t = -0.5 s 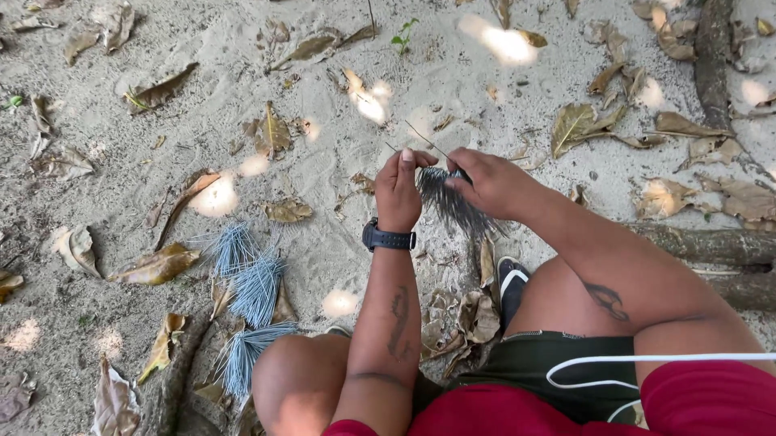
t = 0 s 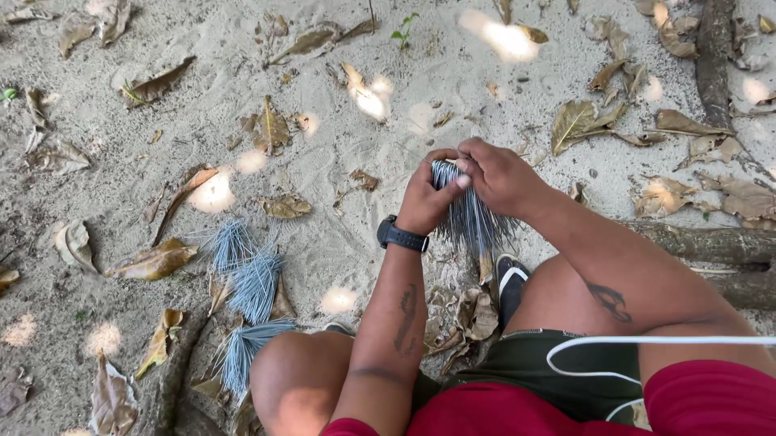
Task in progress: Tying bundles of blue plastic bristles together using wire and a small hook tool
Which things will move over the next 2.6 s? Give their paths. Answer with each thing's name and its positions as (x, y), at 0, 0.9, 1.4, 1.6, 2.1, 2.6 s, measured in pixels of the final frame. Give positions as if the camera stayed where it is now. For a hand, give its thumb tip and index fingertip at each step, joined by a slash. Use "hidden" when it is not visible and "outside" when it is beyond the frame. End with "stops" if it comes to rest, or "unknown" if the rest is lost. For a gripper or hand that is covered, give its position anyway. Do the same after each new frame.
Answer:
bundle of blue-grey bristles: (462, 203) (454, 200) (457, 206) (455, 206) (450, 209) (441, 205)
left hand: (461, 178)/(456, 155) (449, 175)/(434, 162) (451, 174)/(431, 159) (443, 174)/(431, 160) (439, 178)/(429, 166) (437, 175)/(429, 163)
right hand: (463, 162)/(462, 157) (464, 149)/(459, 154) (464, 157)/(459, 165) (461, 162)/(457, 171) (449, 178)/(438, 190) (448, 181)/(430, 196)

